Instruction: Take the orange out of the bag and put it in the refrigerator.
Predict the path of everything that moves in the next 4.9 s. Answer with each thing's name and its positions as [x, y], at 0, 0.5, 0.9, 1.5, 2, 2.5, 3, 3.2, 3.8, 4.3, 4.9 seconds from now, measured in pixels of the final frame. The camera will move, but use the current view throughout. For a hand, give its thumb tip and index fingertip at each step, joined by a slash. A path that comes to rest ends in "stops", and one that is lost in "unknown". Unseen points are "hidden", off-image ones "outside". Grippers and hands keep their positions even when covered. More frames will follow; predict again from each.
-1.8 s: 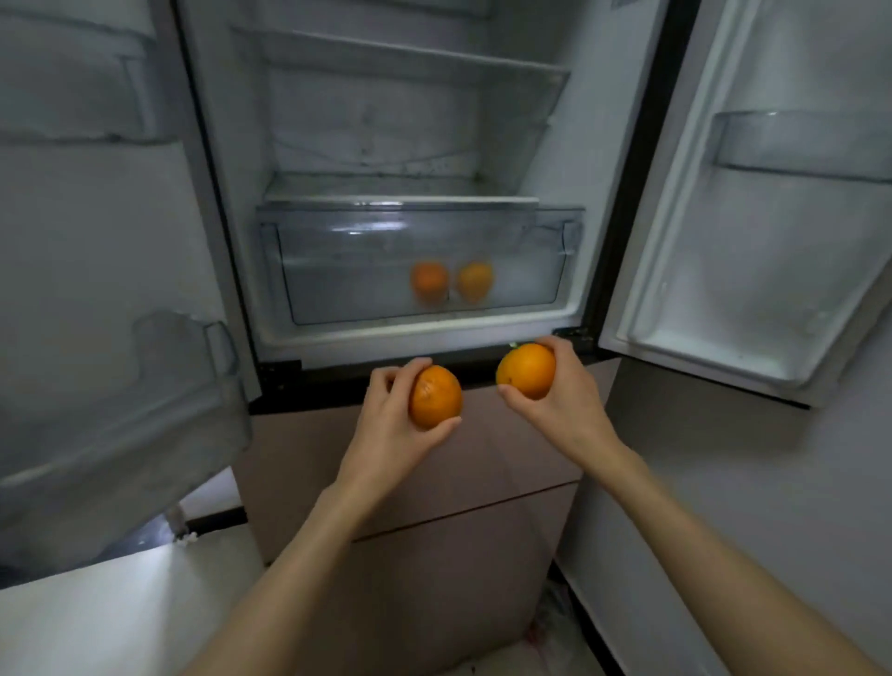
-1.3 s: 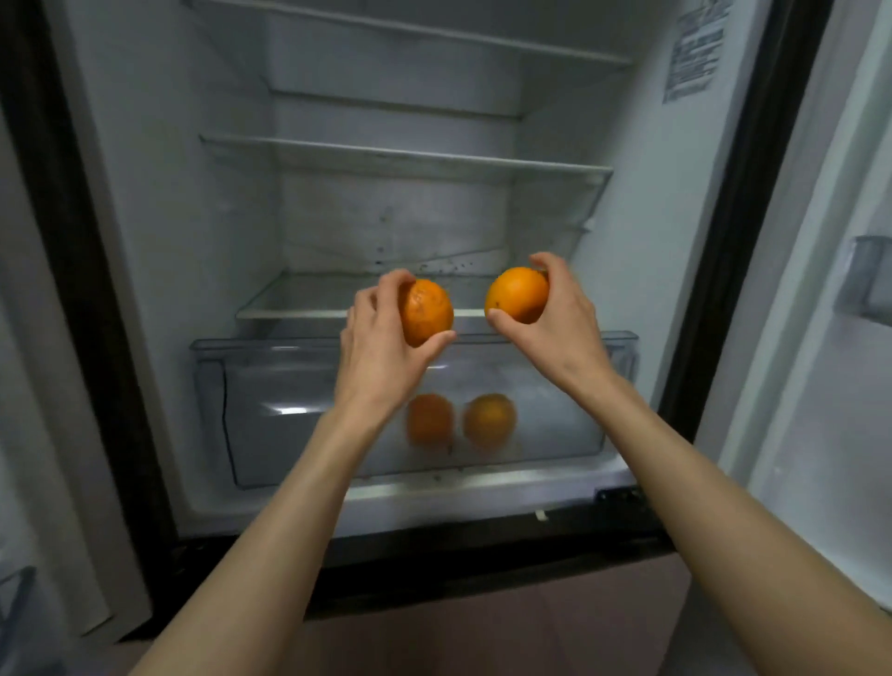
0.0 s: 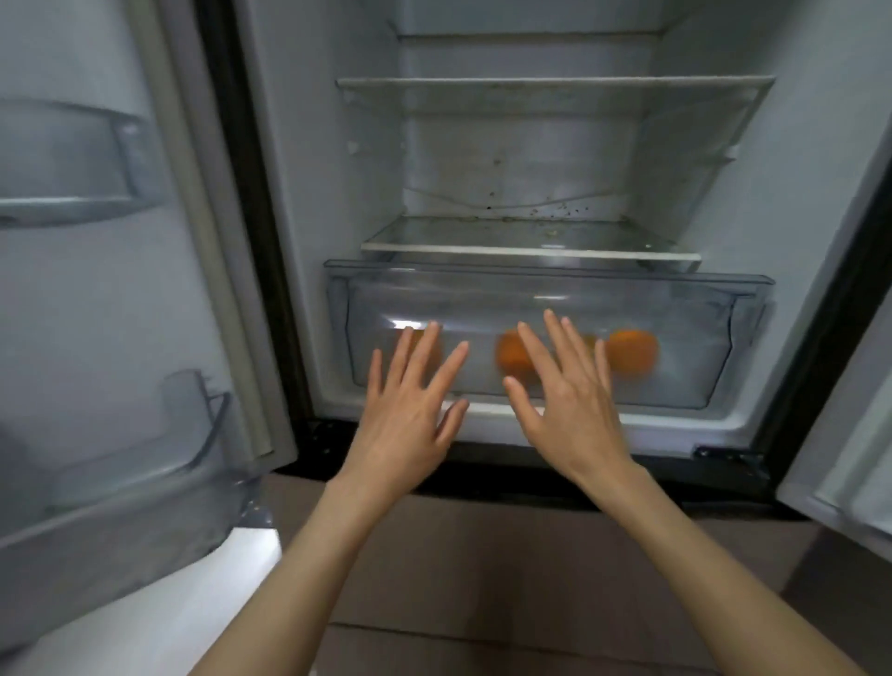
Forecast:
left hand: [464, 401]/[461, 340] outside unknown
right hand: [510, 376]/[520, 325] outside outside unknown

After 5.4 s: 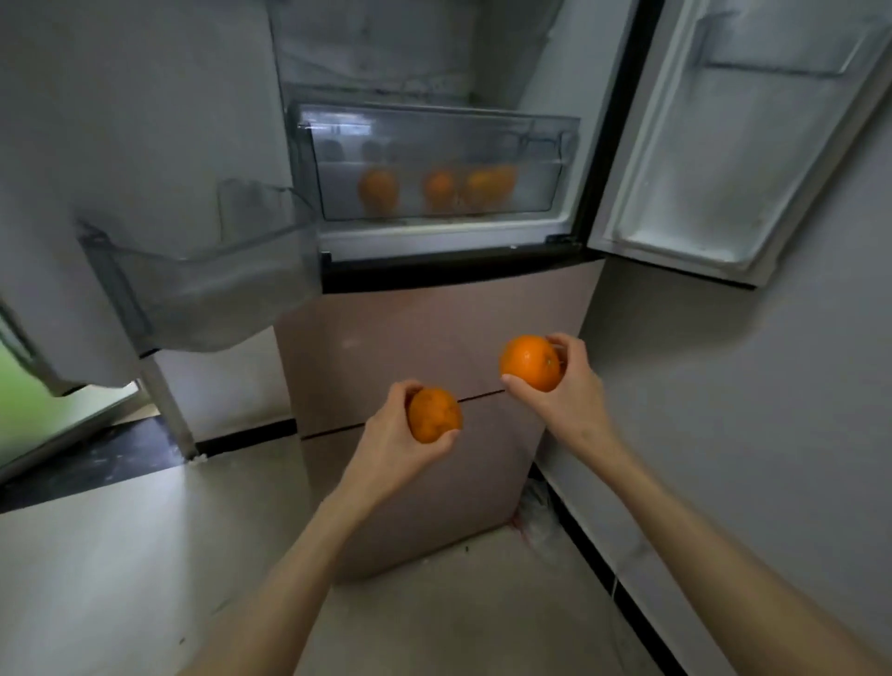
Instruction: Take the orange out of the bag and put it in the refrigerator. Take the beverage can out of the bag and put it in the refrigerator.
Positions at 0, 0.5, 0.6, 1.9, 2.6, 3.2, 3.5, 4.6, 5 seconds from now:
orange: [433, 414] [469, 171] [466, 132] hidden hidden hidden hidden hidden hidden
orange: [531, 364] [529, 158] [524, 133] [375, 129] [375, 129] [375, 129] [375, 129] hidden hidden
clear fridge drawer: [435, 164] [435, 164] [435, 164] [435, 164] [439, 149] [457, 142] [457, 142] hidden hidden
left hand: [463, 432]/[428, 380] [489, 179]/[457, 145] [484, 138]/[451, 102] [442, 122]/[442, 110] [436, 125]/[421, 113] [444, 153]/[423, 120] [432, 214]/[401, 184] unknown
right hand: [498, 378]/[543, 330] [508, 158]/[536, 130] [507, 127]/[534, 101] [491, 129]/[490, 113] [475, 141]/[473, 110] [462, 156]/[461, 123] [441, 210]/[437, 171] unknown

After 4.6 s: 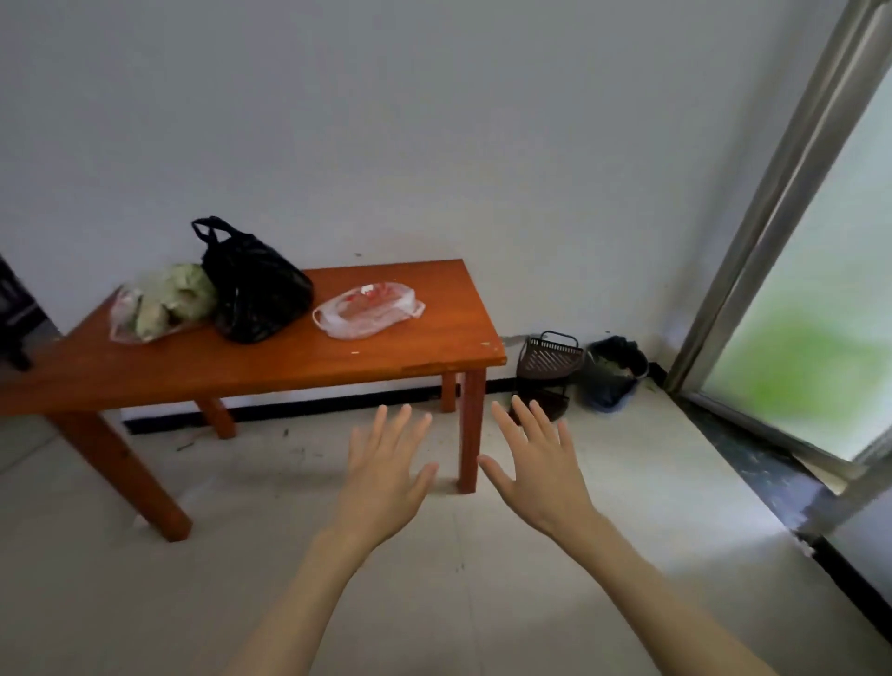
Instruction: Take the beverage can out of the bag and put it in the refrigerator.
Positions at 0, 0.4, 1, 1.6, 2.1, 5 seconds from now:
black plastic bag: [255, 289] [255, 289] [255, 289] [251, 275] [254, 288] [264, 265]
left hand: [437, 453]/[426, 401] [320, 372]/[305, 340] [216, 287]/[206, 270] [220, 285]/[231, 270] [232, 295]/[218, 302] [235, 245]/[235, 243]
right hand: [476, 448]/[495, 394] [358, 355]/[367, 316] [262, 281]/[271, 261] [258, 290]/[240, 277] [254, 275]/[261, 296] [330, 285]/[338, 293]

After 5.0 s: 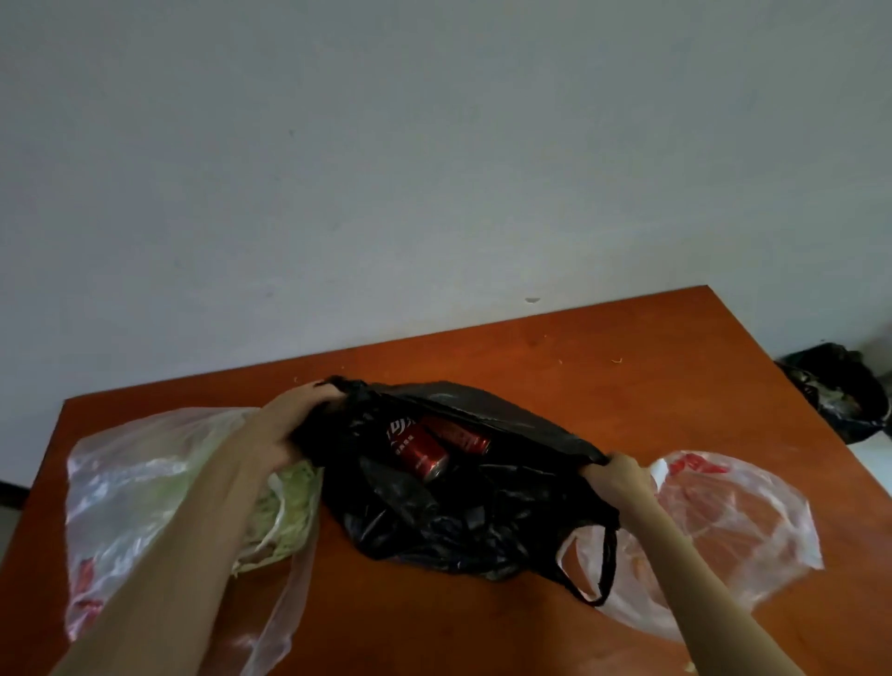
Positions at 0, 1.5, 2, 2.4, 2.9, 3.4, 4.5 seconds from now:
black plastic bag: [453, 477] hidden [487, 509] [479, 514] [455, 533] stops
blue Pepsi can: hidden hidden hidden hidden [437, 541] [425, 575] outside
red Coca-Cola can: hidden hidden [494, 498] [494, 498] [494, 498] [485, 496] outside

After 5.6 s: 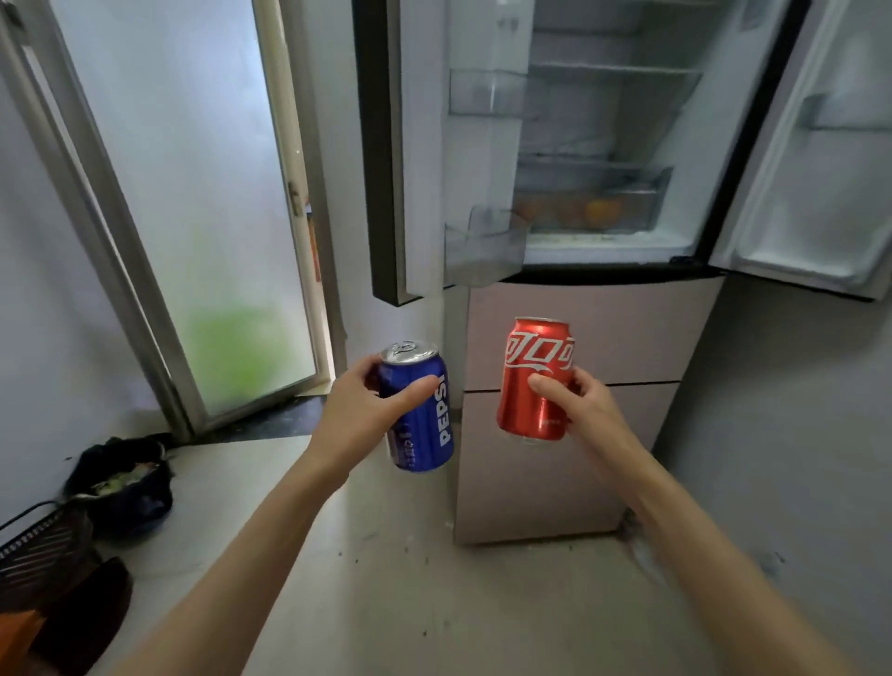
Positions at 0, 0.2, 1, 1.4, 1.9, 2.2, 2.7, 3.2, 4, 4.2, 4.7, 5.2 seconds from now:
blue Pepsi can: [415, 407] [459, 304] [478, 207] [467, 237] stops
red Coca-Cola can: [537, 378] [561, 279] [521, 191] [511, 214] [502, 234] stops
left hand: [430, 379]/[406, 352] [477, 280]/[452, 254] [509, 192]/[478, 174] [506, 214]/[471, 212] [491, 217]/[473, 207] [495, 213]/[473, 191] [419, 292]/[378, 254] outside unknown
right hand: [529, 381]/[537, 360] [554, 279]/[559, 267] [517, 202]/[521, 180] [510, 219]/[508, 189] [508, 216]/[501, 197] [513, 216]/[510, 192] [448, 292]/[429, 239] [149, 661]/[85, 565] unknown

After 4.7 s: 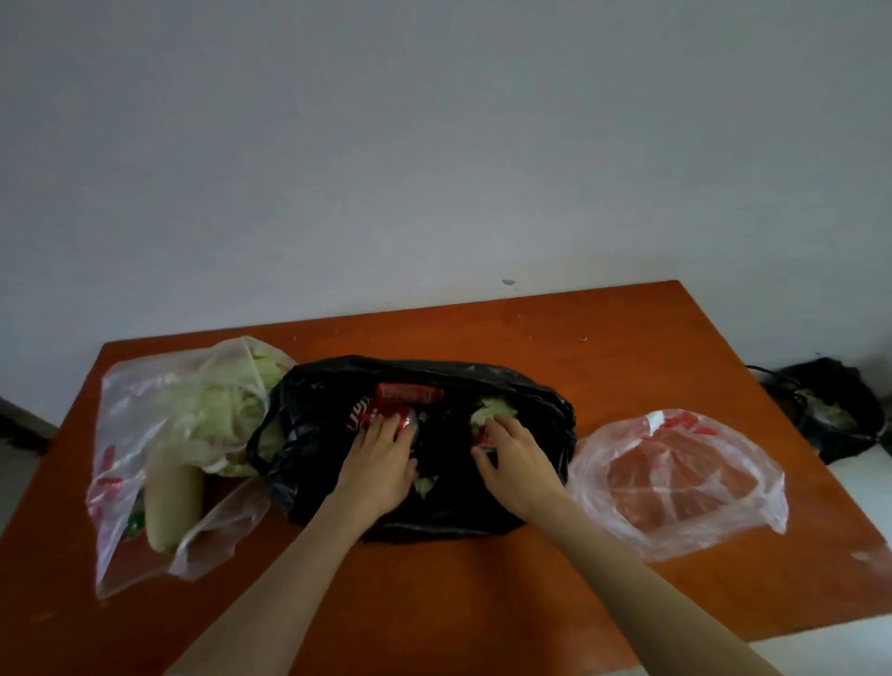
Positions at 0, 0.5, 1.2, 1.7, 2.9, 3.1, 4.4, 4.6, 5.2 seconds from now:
red Coca-Cola can: [382, 417] [389, 421] [410, 416] [465, 432] hidden hidden hidden hidden hidden
red Coca-Cola can: [489, 429] [489, 433] [488, 436] [568, 449] hidden hidden hidden hidden hidden
left hand: [415, 452]/[412, 410] [392, 443]/[410, 391] [427, 442]/[406, 392] [483, 434]/[455, 373] unknown
right hand: [473, 444]/[486, 416] [462, 434]/[517, 420] [473, 453]/[479, 391] [549, 457]/[607, 382] unknown

